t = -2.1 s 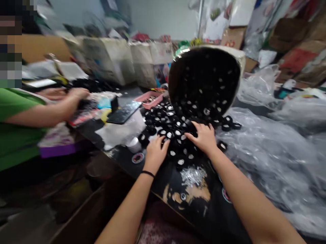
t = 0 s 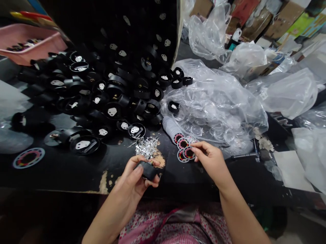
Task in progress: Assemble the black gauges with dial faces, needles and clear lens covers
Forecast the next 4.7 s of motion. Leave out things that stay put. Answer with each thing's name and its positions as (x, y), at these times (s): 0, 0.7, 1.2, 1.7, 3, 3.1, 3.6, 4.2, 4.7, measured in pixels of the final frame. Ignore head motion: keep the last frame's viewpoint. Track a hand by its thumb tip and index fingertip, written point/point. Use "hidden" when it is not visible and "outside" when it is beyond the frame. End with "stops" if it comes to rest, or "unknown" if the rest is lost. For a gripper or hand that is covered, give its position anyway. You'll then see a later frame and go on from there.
black gauge housing: (148, 170) (162, 162) (166, 162) (164, 166) (130, 170) (131, 171) (138, 167) (154, 163) (155, 166)
round printed dial face: (189, 152) (165, 160) (169, 163) (167, 167) (130, 170) (131, 171) (138, 168) (154, 165) (157, 169)
small white gauge needle: hidden hidden hidden hidden hidden hidden (157, 164) (155, 168) (157, 171)
left hand: (144, 162)/(147, 160) (156, 162)/(161, 154) (159, 168)/(161, 156) (164, 171)/(163, 159) (128, 169)/(133, 160) (131, 168)/(135, 160) (135, 167)/(141, 160) (154, 165)/(153, 156) (160, 170)/(156, 166)
right hand: (192, 148)/(190, 147) (174, 156)/(171, 155) (171, 158)/(177, 162) (170, 162)/(177, 164) (156, 157)/(158, 159) (156, 158)/(158, 161) (158, 164)/(159, 166) (160, 168)/(159, 174) (165, 170)/(165, 178)

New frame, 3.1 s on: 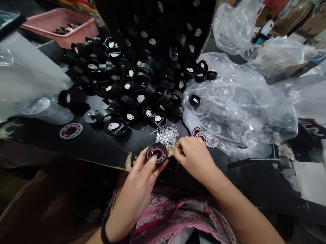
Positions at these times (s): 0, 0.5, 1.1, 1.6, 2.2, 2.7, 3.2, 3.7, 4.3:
black gauge housing: (157, 154) (164, 151) (176, 150) (178, 154) (174, 154) (201, 164) (201, 163) (198, 163) (201, 157)
round printed dial face: (157, 154) (164, 152) (177, 152) (180, 156) (174, 154) (201, 164) (201, 163) (198, 164) (201, 157)
small white gauge needle: hidden (178, 152) (178, 155) (180, 158) (173, 155) (200, 163) (201, 163) (201, 160) (201, 158)
thin metal press tool: (265, 160) (265, 160) (265, 160) (265, 160) (267, 157) (212, 163) (210, 163) (234, 160) (262, 156)
left hand: (158, 152)/(159, 145) (162, 151)/(166, 146) (177, 152)/(175, 145) (184, 158)/(180, 153) (176, 152)/(174, 148) (196, 159)/(202, 160) (200, 162)/(201, 158) (198, 162)/(200, 159) (198, 154)/(199, 149)
right hand: (175, 147)/(176, 150) (179, 152)/(179, 154) (182, 155)/(182, 161) (187, 158)/(187, 165) (284, 154)/(276, 150) (231, 158)/(231, 163) (205, 169)/(208, 181) (217, 160)/(211, 166) (226, 159)/(221, 156)

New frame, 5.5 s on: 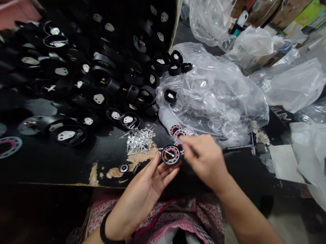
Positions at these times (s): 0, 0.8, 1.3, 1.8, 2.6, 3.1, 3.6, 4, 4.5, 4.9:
black gauge housing: (171, 155) (168, 167) hidden hidden hidden hidden hidden hidden hidden hidden
black gauge housing: (69, 134) (69, 134) (69, 134) (105, 144) (161, 160) (161, 170) (129, 172) (131, 159) (143, 149) (157, 153)
round printed dial face: (171, 155) (169, 170) hidden hidden hidden hidden hidden hidden hidden hidden
round printed dial face: (180, 147) (180, 147) (180, 147) (182, 147) (163, 160) (162, 174) (129, 174) (131, 160) (143, 149) (158, 154)
left hand: (161, 151)/(169, 152) (174, 172)/(172, 156) (54, 162)/(39, 149) unknown
right hand: (187, 144)/(180, 138) (172, 145)/(173, 161) (136, 177)/(138, 183) (181, 149)/(182, 142) (167, 153)/(169, 155) (165, 165)/(168, 161) (158, 153)/(160, 154) (154, 161)/(155, 161) (159, 157)/(158, 163) (164, 154)/(164, 162)

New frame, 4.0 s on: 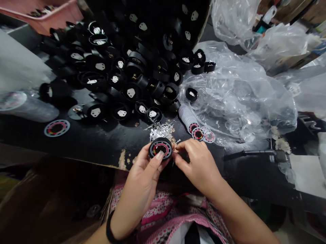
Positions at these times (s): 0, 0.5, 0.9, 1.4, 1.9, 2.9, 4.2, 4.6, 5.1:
black gauge housing: (160, 148) (172, 140) (183, 145) (182, 148) (189, 151) (199, 155) (195, 146) (195, 150) (190, 140)
round printed dial face: (160, 149) (173, 140) (185, 145) (185, 151) (192, 152) (201, 154) (197, 145) (197, 149) (191, 140)
small white gauge needle: (174, 152) (177, 149) (182, 149) (181, 156) hidden hidden hidden (189, 151) (187, 141)
left hand: (164, 149)/(164, 144) (170, 140)/(167, 133) (183, 148)/(180, 139) (184, 155)/(180, 148) unknown
right hand: (175, 153)/(175, 153) (183, 150)/(182, 155) (187, 148)/(186, 155) (187, 154)/(190, 165) (250, 147)/(247, 152) unknown

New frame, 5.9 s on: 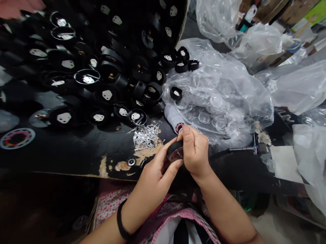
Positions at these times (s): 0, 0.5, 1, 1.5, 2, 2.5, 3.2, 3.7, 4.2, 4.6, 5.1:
black gauge housing: (176, 152) (156, 153) hidden hidden hidden hidden hidden hidden hidden hidden hidden
black gauge housing: (137, 117) (137, 117) (131, 126) (154, 151) (151, 145) (161, 146) (140, 157) (141, 148) (158, 143) (158, 148) (158, 150)
round printed dial face: (177, 155) (157, 155) hidden hidden hidden hidden hidden hidden hidden hidden hidden
round printed dial face: (185, 133) (185, 133) (185, 133) (185, 133) (174, 136) (164, 146) (140, 158) (141, 148) (159, 145) (160, 150) (158, 151)
small white gauge needle: hidden hidden hidden hidden hidden hidden hidden (158, 146) (161, 148) (161, 152) (159, 153)
clear lens cover: (177, 155) (157, 155) hidden hidden hidden hidden hidden hidden hidden hidden hidden
left hand: (179, 159)/(178, 139) (159, 161)/(159, 146) unknown
right hand: (184, 127)/(179, 144) (157, 124)/(160, 143) (132, 135)/(132, 118) (187, 131)/(188, 133) (178, 136)/(175, 129) (166, 139)/(170, 142) (164, 143)/(163, 143) (159, 145)/(163, 149) (165, 147)/(165, 152) (166, 150)/(170, 158) (205, 143)/(206, 151)

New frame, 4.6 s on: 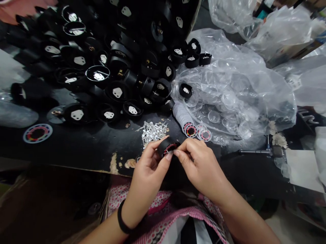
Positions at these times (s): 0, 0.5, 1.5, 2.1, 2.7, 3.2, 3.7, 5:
black gauge housing: (168, 147) (168, 149) (195, 156) (194, 157) (192, 149) (184, 148) (181, 152) hidden
round printed dial face: (170, 150) (170, 150) (195, 156) (195, 157) (194, 149) (185, 151) (182, 152) hidden
small white gauge needle: (171, 152) (169, 152) (195, 156) (193, 157) (191, 149) (184, 149) (181, 152) hidden
thin metal press tool: (255, 152) (255, 152) (211, 159) (237, 154) (268, 148) (268, 148) (268, 148) hidden
left hand: (172, 151)/(170, 143) (172, 150)/(170, 143) (191, 153)/(196, 155) (190, 152)/(197, 152) (187, 145)/(191, 141) (182, 148)/(183, 139) (185, 149)/(185, 148) (107, 168)/(102, 148)
right hand: (177, 150)/(180, 159) (219, 146)/(219, 153) (203, 160)/(204, 176) (220, 149)/(213, 156) (214, 154)/(206, 153) (189, 149)/(188, 153) (216, 119)/(214, 113) (161, 152)/(162, 159)

